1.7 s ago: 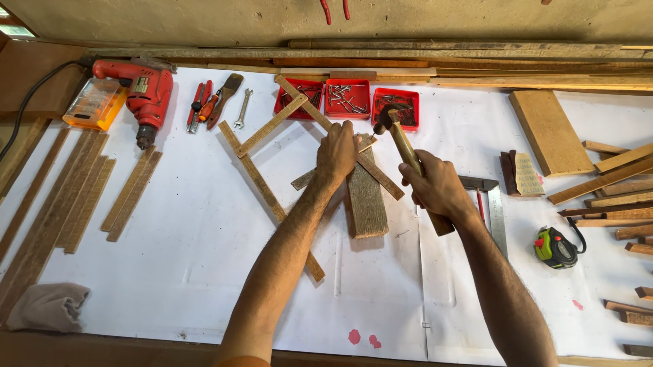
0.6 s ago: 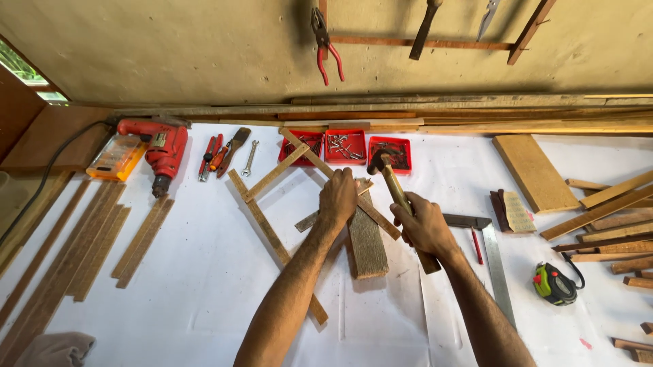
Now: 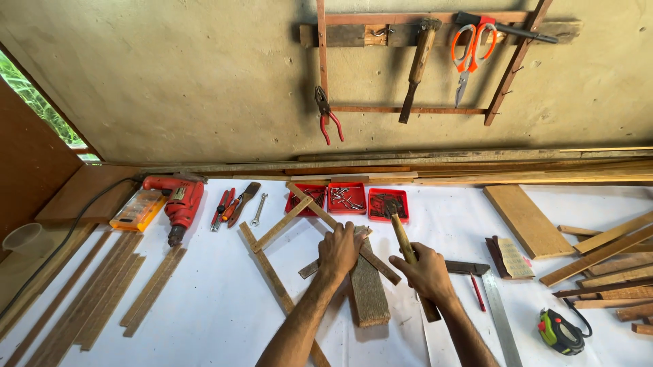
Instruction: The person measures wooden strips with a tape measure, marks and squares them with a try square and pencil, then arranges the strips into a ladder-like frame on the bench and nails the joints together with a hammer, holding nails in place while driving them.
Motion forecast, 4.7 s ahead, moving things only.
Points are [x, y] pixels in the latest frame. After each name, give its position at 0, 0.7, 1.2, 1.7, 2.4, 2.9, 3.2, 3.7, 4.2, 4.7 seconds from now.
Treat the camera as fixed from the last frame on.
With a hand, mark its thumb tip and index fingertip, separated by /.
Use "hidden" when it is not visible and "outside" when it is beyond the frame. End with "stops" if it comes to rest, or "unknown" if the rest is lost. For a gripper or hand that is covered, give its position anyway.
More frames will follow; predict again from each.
claw hammer with wooden handle: [407, 251] [396, 256] [402, 253] [401, 255] [401, 256] [401, 257] [402, 254] [419, 241] [403, 252] [376, 253]
ladder-like wooden frame: [308, 257] [304, 252] [304, 252] [305, 253] [305, 253] [303, 253] [305, 251] [315, 244] [315, 241] [291, 246]
thick weathered wooden block: [369, 283] [369, 283] [369, 283] [369, 283] [369, 283] [369, 283] [369, 283] [369, 283] [369, 283] [323, 275]
short wooden crosspiece strip: [335, 252] [337, 248] [329, 266] [333, 269] [332, 270] [331, 272] [333, 270] [343, 260] [338, 263] [308, 261]
left hand: [363, 236]/[349, 228] [357, 237]/[348, 230] [347, 253]/[342, 250] [350, 255]/[345, 252] [352, 258]/[345, 255] [353, 261]/[343, 251] [354, 260]/[345, 253] [364, 249]/[356, 241] [360, 252]/[351, 243] [332, 254]/[325, 244]
right hand: [391, 258]/[404, 258] [383, 265]/[391, 262] [387, 261]/[394, 256] [386, 262]/[394, 257] [387, 262]/[394, 256] [385, 263]/[392, 260] [388, 262]/[394, 256] [402, 251]/[408, 241] [388, 260]/[392, 250] [361, 264]/[365, 252]

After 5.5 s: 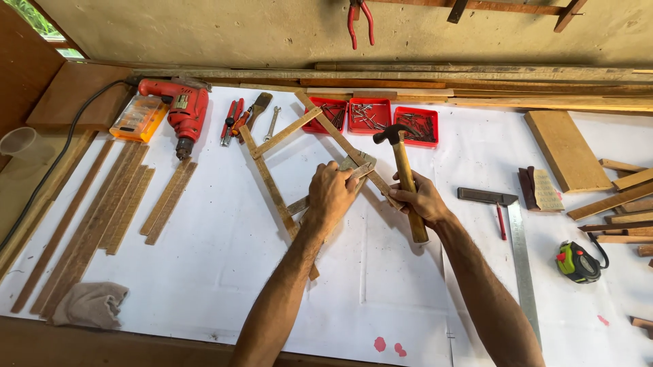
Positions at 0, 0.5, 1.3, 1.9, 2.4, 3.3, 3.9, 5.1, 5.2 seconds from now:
claw hammer with wooden handle: [406, 178] [409, 171] [413, 172] [415, 189] [406, 199] [401, 189] stops
thick weathered wooden block: [341, 196] [332, 190] stops
right hand: [390, 192]/[393, 180] [395, 184]/[395, 173] [400, 176]/[404, 181] [403, 191]/[407, 188] [393, 197]/[399, 205] [391, 188]/[396, 196] [388, 190]/[396, 202] [390, 190]/[398, 202] [390, 187]/[395, 195]

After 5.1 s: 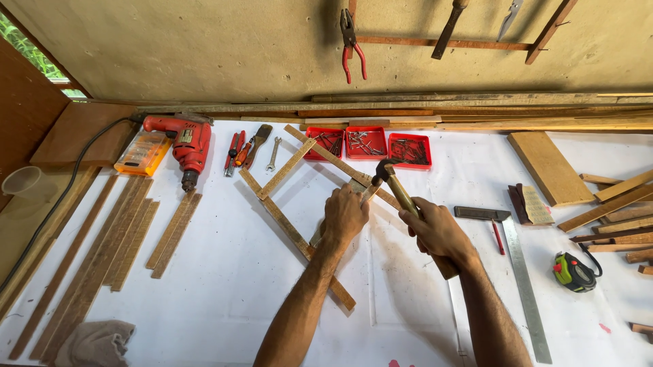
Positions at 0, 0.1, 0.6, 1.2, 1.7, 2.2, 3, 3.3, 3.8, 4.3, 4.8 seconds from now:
claw hammer with wooden handle: [412, 212] [412, 209] [411, 210] [409, 208] [409, 211] [423, 197] [423, 202] [426, 205] [423, 208] [418, 217] [419, 216]
left hand: [366, 204]/[358, 199] [368, 203]/[358, 200] [366, 201]/[357, 200] [366, 203]/[358, 200] [366, 203]/[358, 201] [367, 211]/[360, 194] [363, 215]/[362, 196] [381, 213]/[370, 196] [377, 209]/[374, 194] stops
right hand: [402, 211]/[409, 223] [401, 208]/[406, 216] [402, 209]/[406, 217] [400, 207]/[404, 215] [399, 211]/[405, 220] [411, 200]/[424, 203] [407, 212]/[418, 203] [410, 214]/[421, 209] [409, 213]/[420, 209] [407, 212]/[408, 214] [408, 209]/[410, 210]

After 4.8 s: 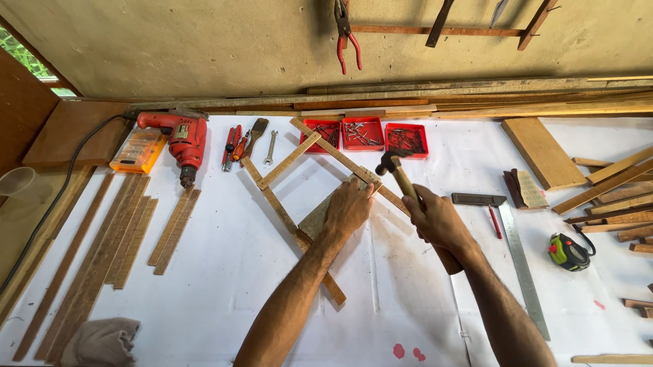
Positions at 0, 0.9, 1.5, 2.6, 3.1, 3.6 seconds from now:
claw hammer with wooden handle: [415, 204] [412, 207] [410, 207] [412, 207] [429, 216] [460, 223]
ladder-like wooden frame: [314, 192] [314, 189] [313, 191] [315, 192] [321, 203] [326, 200]
left hand: [373, 198]/[369, 183] [374, 197]/[367, 186] [373, 196]/[362, 196] [372, 199]/[370, 184] [378, 206]/[376, 183] [416, 218]/[414, 203]
right hand: [405, 197]/[406, 199] [401, 202]/[407, 208] [398, 203]/[403, 210] [399, 203]/[403, 199] [418, 220]/[429, 204] [452, 231]/[465, 209]

